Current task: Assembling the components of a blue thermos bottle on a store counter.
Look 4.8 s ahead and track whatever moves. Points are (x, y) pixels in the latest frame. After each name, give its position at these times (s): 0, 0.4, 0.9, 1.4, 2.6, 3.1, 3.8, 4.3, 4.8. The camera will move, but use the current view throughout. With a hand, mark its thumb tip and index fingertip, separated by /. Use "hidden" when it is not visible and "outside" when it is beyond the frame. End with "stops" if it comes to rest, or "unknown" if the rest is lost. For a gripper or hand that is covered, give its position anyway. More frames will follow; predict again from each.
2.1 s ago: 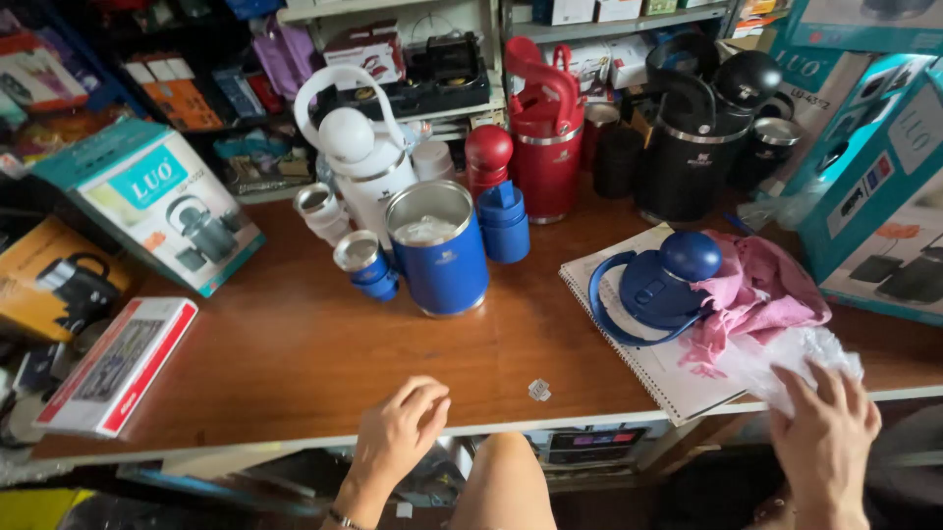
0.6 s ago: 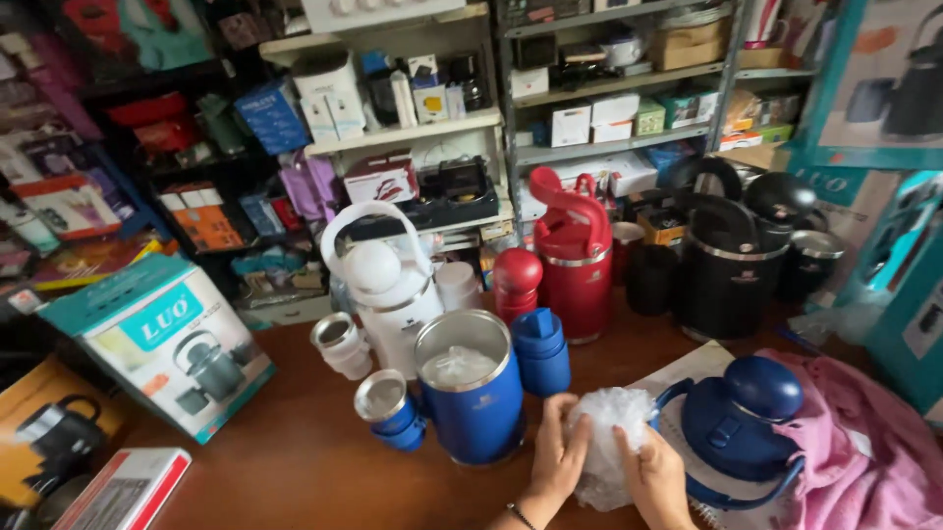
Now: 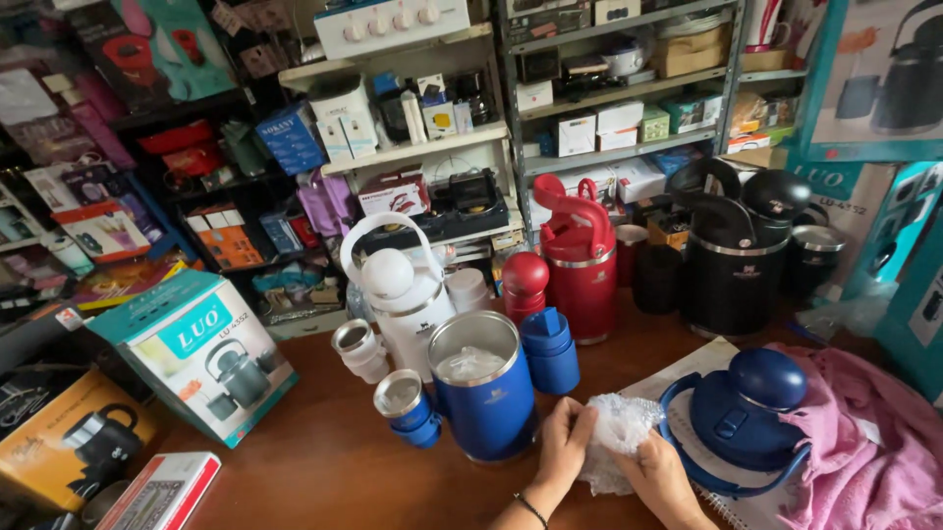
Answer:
crumpled clear bubble wrap: (619, 433) (631, 429) (613, 421) (608, 441) (483, 326) hidden hidden hidden hidden
blue domed thermos lid with handle: (744, 414) (744, 414) (744, 414) (744, 414) (744, 414) (744, 414) (717, 403) (700, 387) (636, 324)
left hand: (591, 408)/(584, 421) (615, 442)/(608, 398) (592, 417)/(585, 416) (593, 426)/(588, 414) (478, 348)/(471, 334) (466, 367)/(463, 367) (766, 420)/(711, 357) (743, 383)/(687, 334) (637, 318)/(589, 268)
right hand: (616, 451)/(622, 435) (620, 433)/(624, 444) (585, 473)/(640, 400) (613, 434)/(618, 432) (605, 434)/(612, 414) (593, 434)/(600, 416) (568, 439)/(581, 425) (554, 440)/(567, 428) (569, 437)/(587, 437)

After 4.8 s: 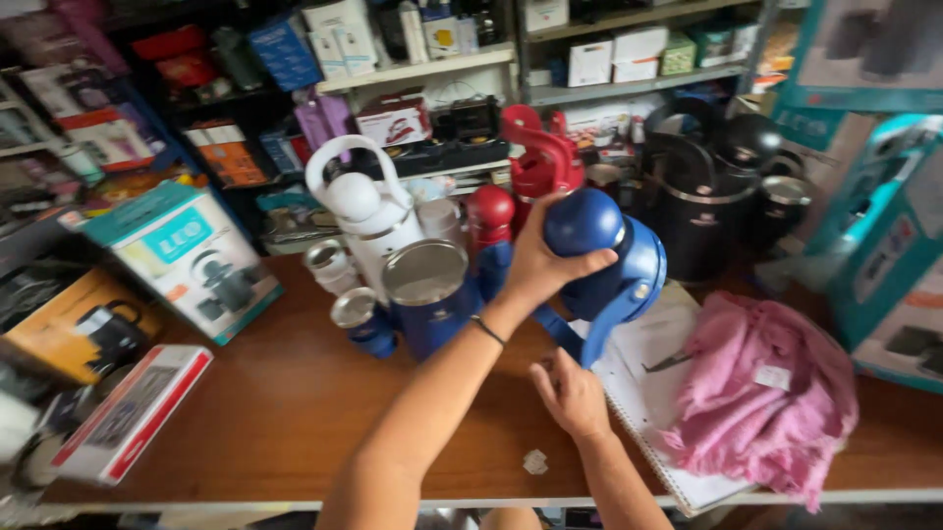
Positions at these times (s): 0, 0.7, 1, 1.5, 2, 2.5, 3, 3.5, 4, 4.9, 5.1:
blue domed thermos lid with handle: (604, 262) (430, 251) (426, 253) (428, 253) (426, 257) (408, 292) (402, 308) (394, 314) (398, 327) (419, 335) (420, 337)
blue thermos body with side cups: (435, 308) (435, 308) (435, 308) (435, 308) (435, 308) (426, 365) (421, 381) (430, 388) (441, 403) stops
left hand: (607, 256)/(567, 200) (451, 241)/(427, 192) (445, 244)/(428, 202) (446, 249)/(428, 202) (447, 250)/(421, 228) (387, 268)/(346, 285) (340, 353)/(349, 320) (386, 383)/(367, 334) (408, 411)/(380, 384) (426, 416)/(405, 387) (425, 416)/(407, 385)
right hand: (535, 369)/(553, 370) (550, 370)/(560, 363) (551, 370)/(560, 362) (546, 368)/(557, 362) (549, 370)/(559, 363) (514, 394)/(539, 348) (437, 394)/(430, 385) (411, 378)/(425, 355) (400, 353)/(426, 322) (458, 359)/(458, 351) (462, 353)/(467, 343)

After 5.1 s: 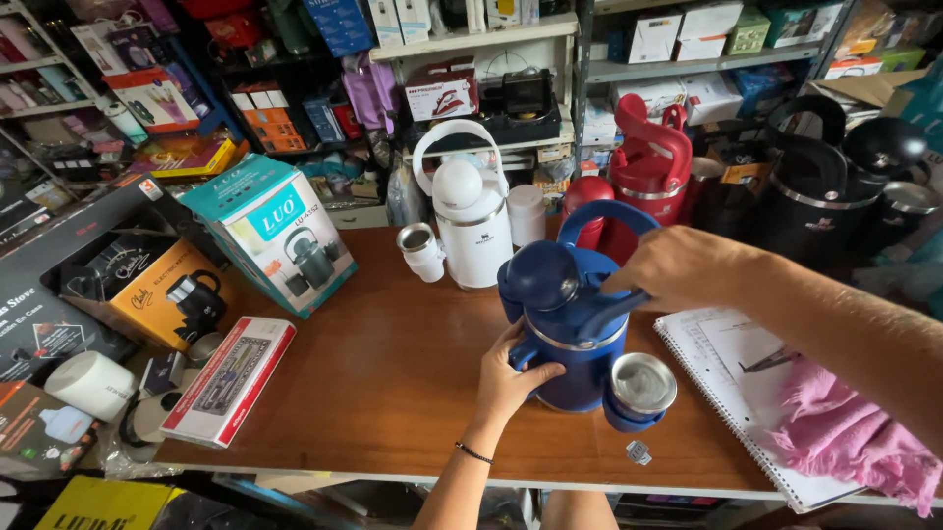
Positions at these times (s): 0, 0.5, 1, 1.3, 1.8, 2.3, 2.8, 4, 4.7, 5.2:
blue domed thermos lid with handle: (567, 293) (575, 294) (571, 288) (573, 289) (569, 291) (567, 288) (569, 292) (584, 277) (590, 289) (603, 281)
blue thermos body with side cups: (570, 364) (573, 363) (574, 362) (573, 362) (575, 362) (578, 363) (585, 361) (588, 356) (594, 371) (610, 372)
left hand: (571, 368)/(543, 338) (571, 368)/(541, 338) (575, 365)/(543, 341) (574, 365)/(542, 345) (572, 366)/(538, 324) (574, 364)/(538, 330) (584, 364)/(541, 329) (587, 364)/(548, 330) (593, 378)/(559, 360) (600, 348)/(538, 297)
right hand: (624, 309)/(628, 299) (624, 300)/(630, 295) (636, 314)/(624, 306) (630, 314)/(637, 302) (612, 314)/(636, 293) (584, 309)/(616, 292) (551, 299)/(562, 283) (615, 210)/(600, 236) (652, 229)/(632, 258) (676, 226)/(660, 255)

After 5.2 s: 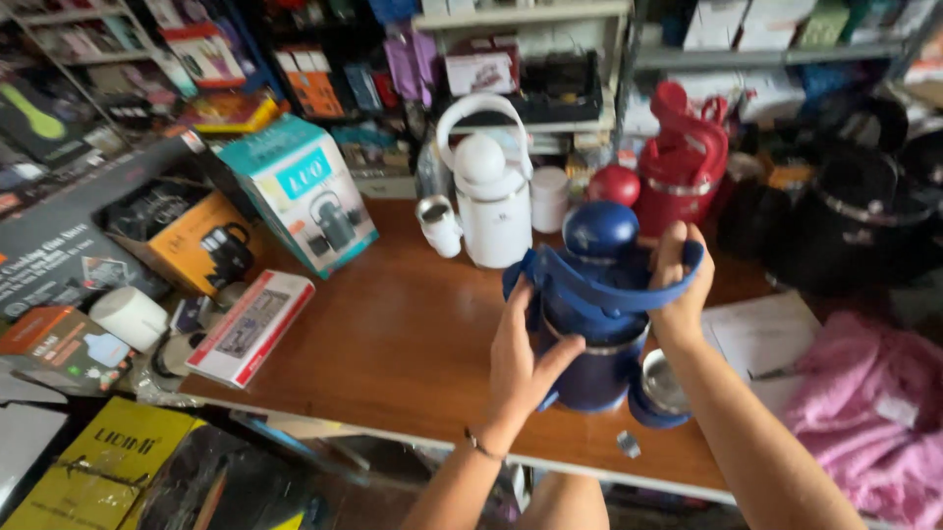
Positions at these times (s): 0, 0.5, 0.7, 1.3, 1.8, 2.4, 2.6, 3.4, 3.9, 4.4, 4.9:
blue domed thermos lid with handle: (598, 272) (602, 288) (606, 288) (603, 296) (595, 290) (591, 290) (589, 288) (590, 291) (595, 290) (591, 292) (586, 297)
left hand: (581, 339)/(527, 281) (547, 275)/(550, 262) (545, 271)/(552, 268) (547, 276)/(556, 271) (545, 288)/(547, 278) (572, 380)/(545, 363) (569, 379)/(550, 350) (577, 375)/(555, 347) (575, 375)/(546, 326) (531, 349)/(503, 323) (571, 378)/(519, 317)
right hand: (679, 224)/(660, 253) (667, 262)/(649, 279) (660, 273)/(656, 292) (624, 296)/(662, 309) (620, 289)/(653, 299) (610, 348)/(639, 312) (615, 346)/(648, 321) (588, 343)/(637, 335) (580, 364)/(623, 335) (666, 341)/(711, 284) (579, 318)/(587, 243)

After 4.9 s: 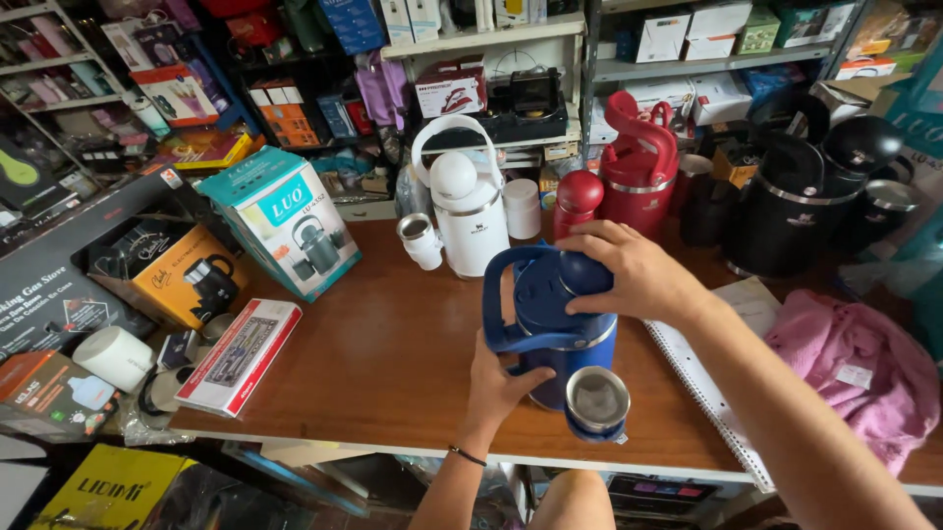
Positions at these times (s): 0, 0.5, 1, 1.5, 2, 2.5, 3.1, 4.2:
blue domed thermos lid with handle: (564, 291) (558, 288) (550, 289) (557, 293) (574, 285) (562, 293) (547, 290) (533, 279)
blue thermos body with side cups: (569, 364) (563, 360) (559, 362) (560, 366) (561, 365) (561, 364) (548, 354) (541, 341)
left hand: (559, 372)/(505, 320) (544, 367)/(507, 321) (541, 370)/(505, 328) (540, 370)/(505, 322) (584, 321)/(521, 260) (548, 313)/(546, 253) (501, 277)/(501, 263) (480, 235)/(502, 249)
right hand: (560, 312)/(561, 241) (556, 287)/(554, 252) (554, 284)/(556, 252) (558, 294)/(566, 246) (575, 358)/(603, 277) (564, 366)/(609, 284) (597, 288)/(623, 258) (585, 323)/(622, 280)

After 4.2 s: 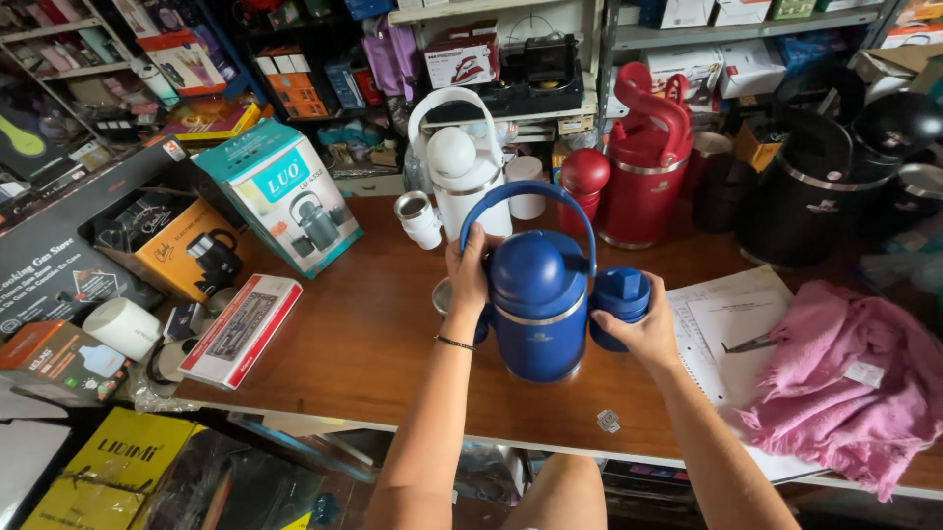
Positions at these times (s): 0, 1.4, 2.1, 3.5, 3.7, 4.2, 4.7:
blue domed thermos lid with handle: (535, 271) (556, 279) (561, 286) (568, 289) (566, 289) (567, 293) (570, 296)
blue thermos body with side cups: (541, 336) (554, 346) (558, 354) (567, 358) stops
left hand: (479, 222)/(503, 237) (502, 259)/(505, 250) (514, 344)/(466, 324) (602, 357)/(509, 291) (604, 352)/(506, 275) (605, 346)/(511, 276) (606, 349)/(514, 274)
right hand: (590, 318)/(632, 273) (612, 238)/(585, 249) (612, 231)/(583, 249) (614, 231)/(596, 256) (597, 245)/(609, 271) (599, 242)/(606, 262) (592, 243)/(600, 256)

